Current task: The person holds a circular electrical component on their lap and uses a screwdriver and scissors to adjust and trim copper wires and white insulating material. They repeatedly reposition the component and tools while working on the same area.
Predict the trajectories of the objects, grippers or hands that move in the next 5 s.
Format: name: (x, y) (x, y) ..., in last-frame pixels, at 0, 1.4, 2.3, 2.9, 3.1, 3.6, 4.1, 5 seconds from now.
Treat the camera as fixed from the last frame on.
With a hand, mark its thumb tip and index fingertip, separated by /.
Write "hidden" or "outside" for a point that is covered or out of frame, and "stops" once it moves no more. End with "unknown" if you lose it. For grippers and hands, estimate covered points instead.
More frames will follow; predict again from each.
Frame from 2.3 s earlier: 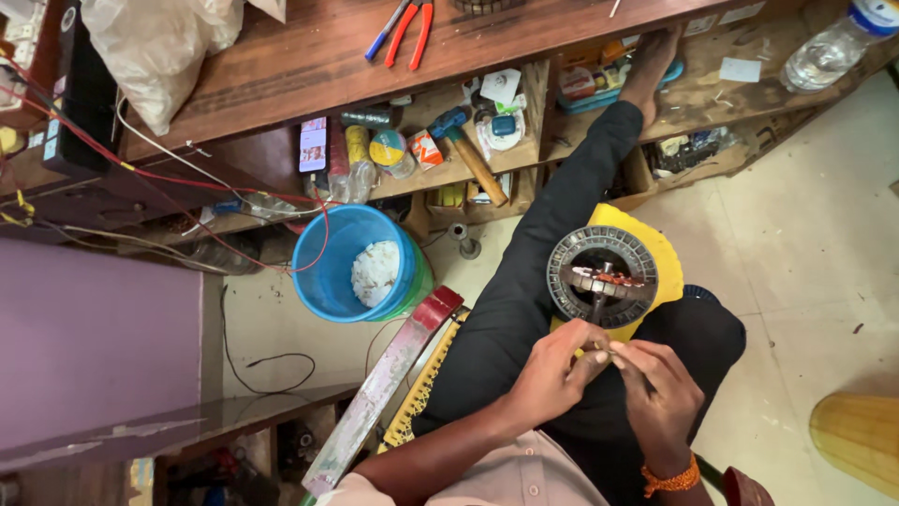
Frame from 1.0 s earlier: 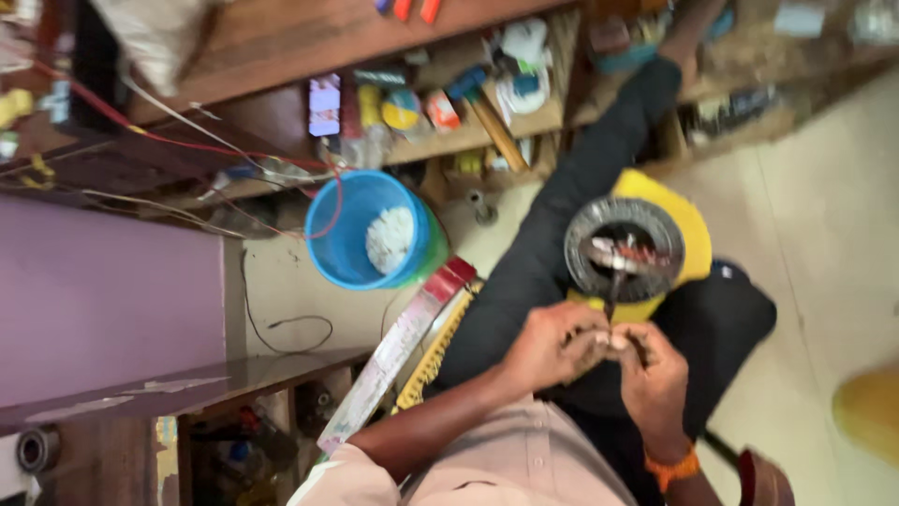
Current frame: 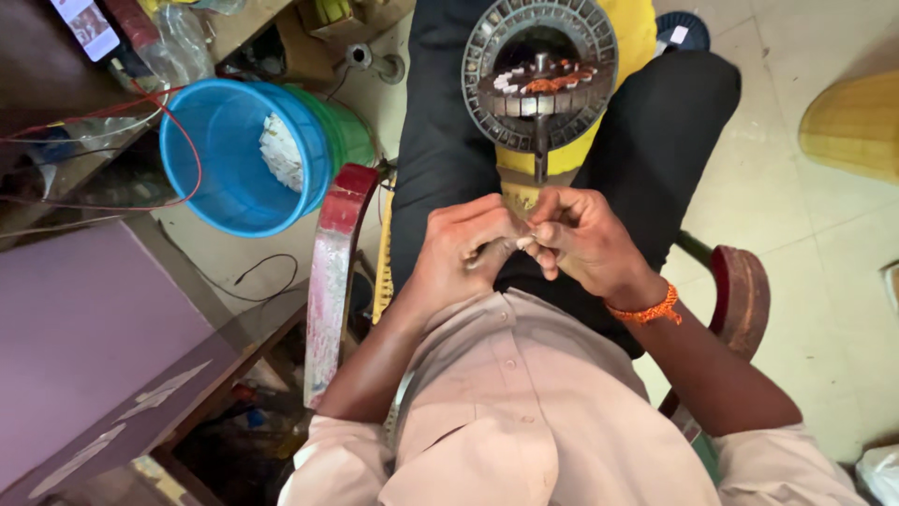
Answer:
copper-wound stator with metal shaft: (542, 96) (555, 35) (570, 45) stops
small white insulation strip: (528, 233) (587, 36) (606, 53) (605, 53) (606, 54) (597, 57) (594, 54) hidden
left hand: (523, 240)/(524, 233) (563, 60)/(564, 10) (570, 67)/(586, 17) (563, 72)/(576, 33) (566, 75)/(576, 25) (567, 74)/(573, 29) (573, 72)/(580, 18) (568, 74)/(574, 27)
right hand: (539, 227)/(540, 231) (601, 32)/(602, 24) (619, 49)/(624, 46) (618, 52)/(627, 48) (619, 54)/(628, 53) (611, 58)/(617, 58) (615, 61)/(604, 55) (618, 61)/(602, 54)

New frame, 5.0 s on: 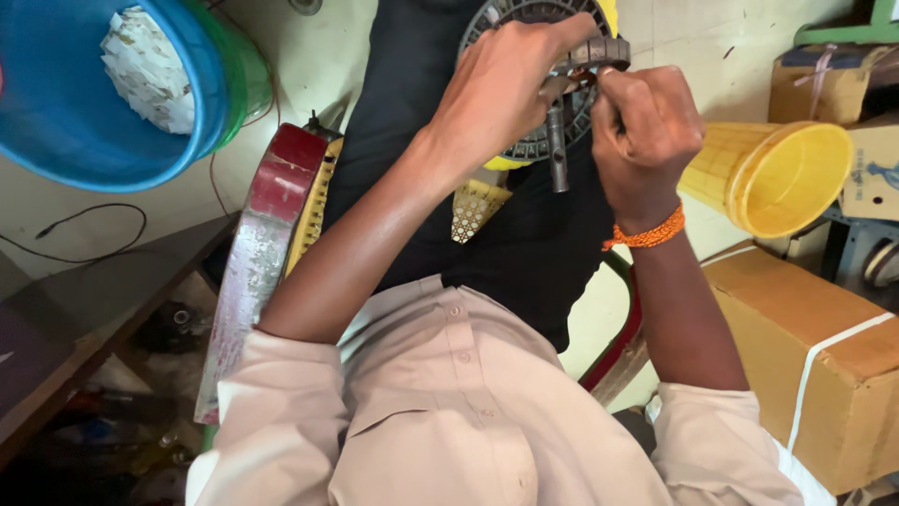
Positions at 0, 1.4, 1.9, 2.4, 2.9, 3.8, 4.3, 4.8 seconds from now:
copper-wound stator with metal shaft: (576, 60) (564, 53) (563, 59) (566, 51) (572, 51) (554, 55) (554, 56) (549, 45)
left hand: (561, 84)/(584, 39) (569, 69)/(574, 31) (558, 83)/(570, 35) (552, 81)/(558, 39) (565, 77)/(572, 37) (541, 71)/(550, 44) (550, 76)/(566, 40) (546, 69)/(566, 26)
right hand: (610, 85)/(607, 77) (596, 76)/(606, 71) (584, 77)/(596, 78) (588, 74)/(588, 69) (598, 76)/(592, 72) (596, 69)/(587, 62) (594, 84)/(592, 70) (594, 77)/(583, 60)

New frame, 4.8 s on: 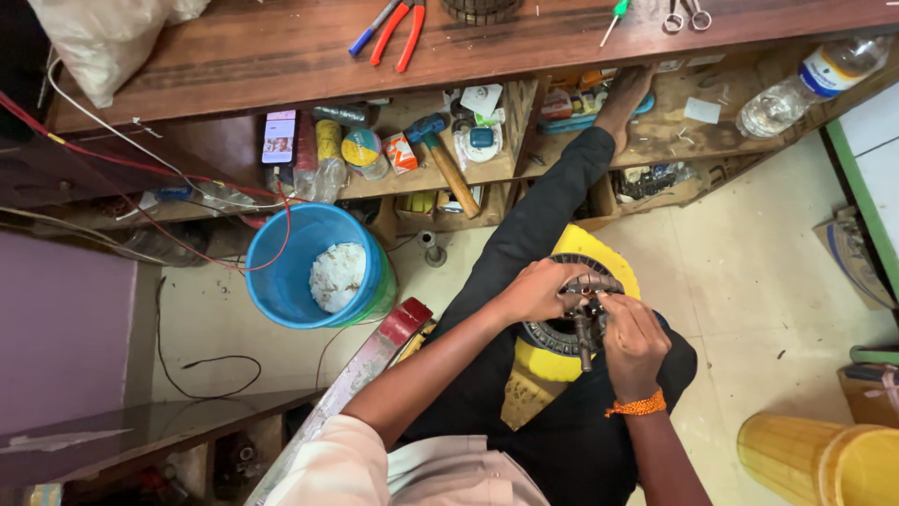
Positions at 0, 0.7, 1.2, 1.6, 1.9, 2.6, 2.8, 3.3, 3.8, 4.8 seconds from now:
copper-wound stator with metal shaft: (587, 288) (579, 335) (577, 336) (578, 334) (584, 330) (580, 332) (581, 334) (579, 335) (581, 334) (554, 333)
left hand: (585, 302)/(598, 280) (560, 353)/(587, 314) (575, 357)/(571, 317) (575, 351)/(569, 322) (578, 355)/(579, 313) (572, 357)/(576, 327) (568, 355)/(577, 327) (566, 360)/(572, 311) (573, 358)/(567, 329) (542, 309)/(533, 276)
right hand: (616, 309)/(606, 295) (578, 351)/(601, 324) (580, 348)/(595, 322) (584, 341)/(600, 324) (596, 350)/(609, 313) (605, 347)/(601, 322) (607, 347)/(603, 320) (609, 353)/(601, 323) (610, 351)/(602, 323) (550, 416)/(560, 382)

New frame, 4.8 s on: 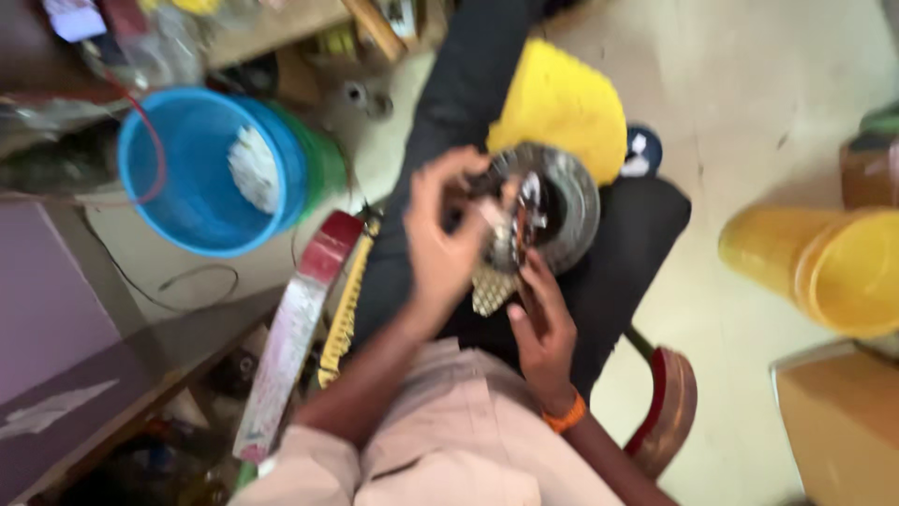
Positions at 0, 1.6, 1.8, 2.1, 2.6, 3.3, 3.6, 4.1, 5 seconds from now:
copper-wound stator with metal shaft: (514, 221) (548, 203) (548, 209) (543, 203) (543, 200) (543, 201) stops
green-handled screwdriver: hidden hidden hidden (705, 195) (612, 200) (599, 223) (656, 221) (624, 216) (685, 283)
left hand: (493, 200)/(474, 158) (525, 222)/(537, 174) (526, 240)/(535, 179) (536, 228)/(541, 171) (539, 220)/(541, 174) (544, 223)/(550, 181) (541, 223)/(546, 180) (539, 226)/(539, 182) (539, 222)/(551, 182)

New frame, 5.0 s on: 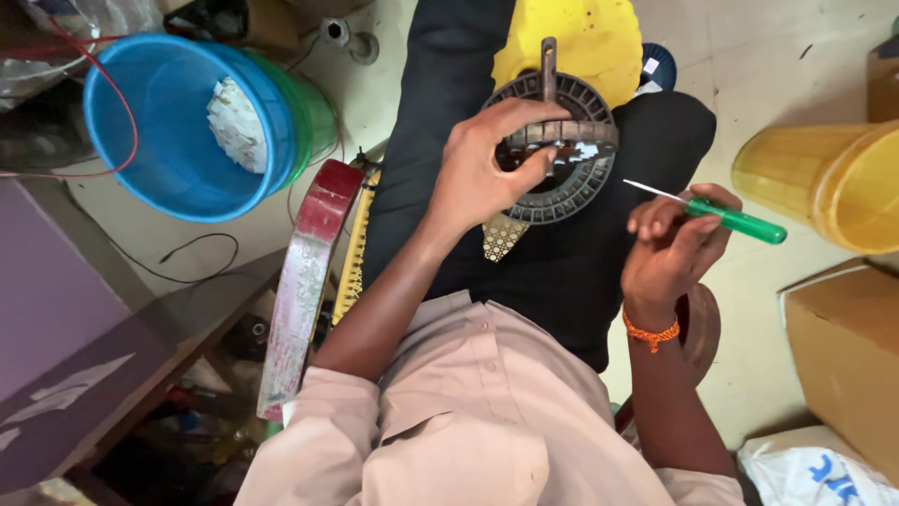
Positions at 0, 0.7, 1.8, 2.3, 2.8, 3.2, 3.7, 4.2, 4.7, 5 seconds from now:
green-handled screwdriver: (705, 209) (606, 203) (576, 168) (583, 150) (570, 145) (559, 151) (577, 148) (582, 147) (587, 147) (616, 162)
left hand: (549, 155)/(560, 108) (557, 150)/(555, 75) (551, 159)/(563, 98) (550, 166)/(540, 115) (542, 161)/(545, 112) (556, 160)/(554, 105) (563, 158)/(542, 85) (560, 154)/(555, 101) (565, 155)/(555, 99) (562, 149)/(560, 106)
right hand: (711, 216)/(692, 191) (619, 206)/(615, 163) (580, 171)/(568, 147) (597, 159)/(608, 154) (613, 143)/(599, 135) (595, 145)/(590, 136) (599, 162)/(585, 143) (583, 162)/(589, 149) (611, 166)/(608, 153) (616, 167)/(608, 157)

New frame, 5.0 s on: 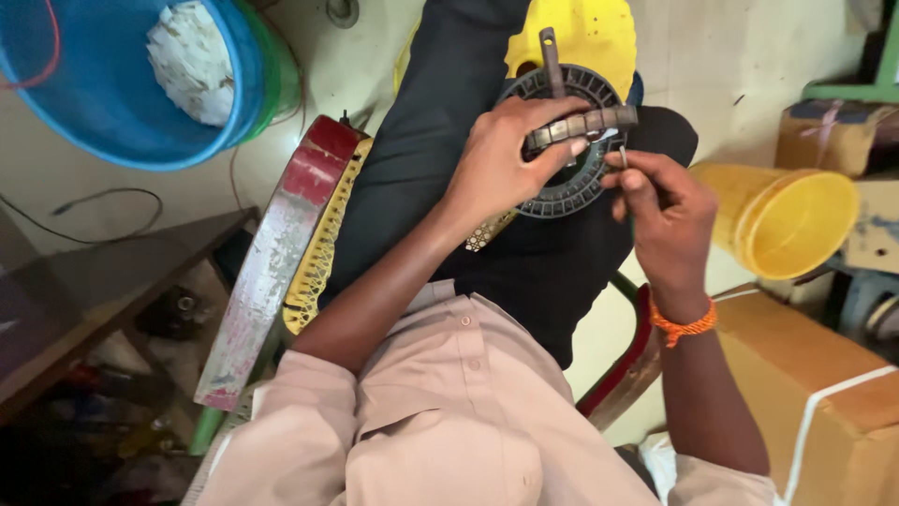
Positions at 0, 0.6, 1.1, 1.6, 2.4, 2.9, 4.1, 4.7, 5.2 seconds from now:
green-handled screwdriver: (624, 166) (581, 169) (585, 188) (581, 186) (593, 185) (589, 186) (594, 190) stops
left hand: (579, 144)/(583, 101) (565, 150)/(600, 88) (563, 148)/(592, 99) (559, 145)/(591, 93) (561, 143)/(590, 95) (556, 142)/(589, 97) (562, 138)/(590, 93) stops
right hand: (625, 170)/(614, 160) (584, 166)/(571, 151) (587, 162)/(570, 150) (585, 153)/(571, 152) stops

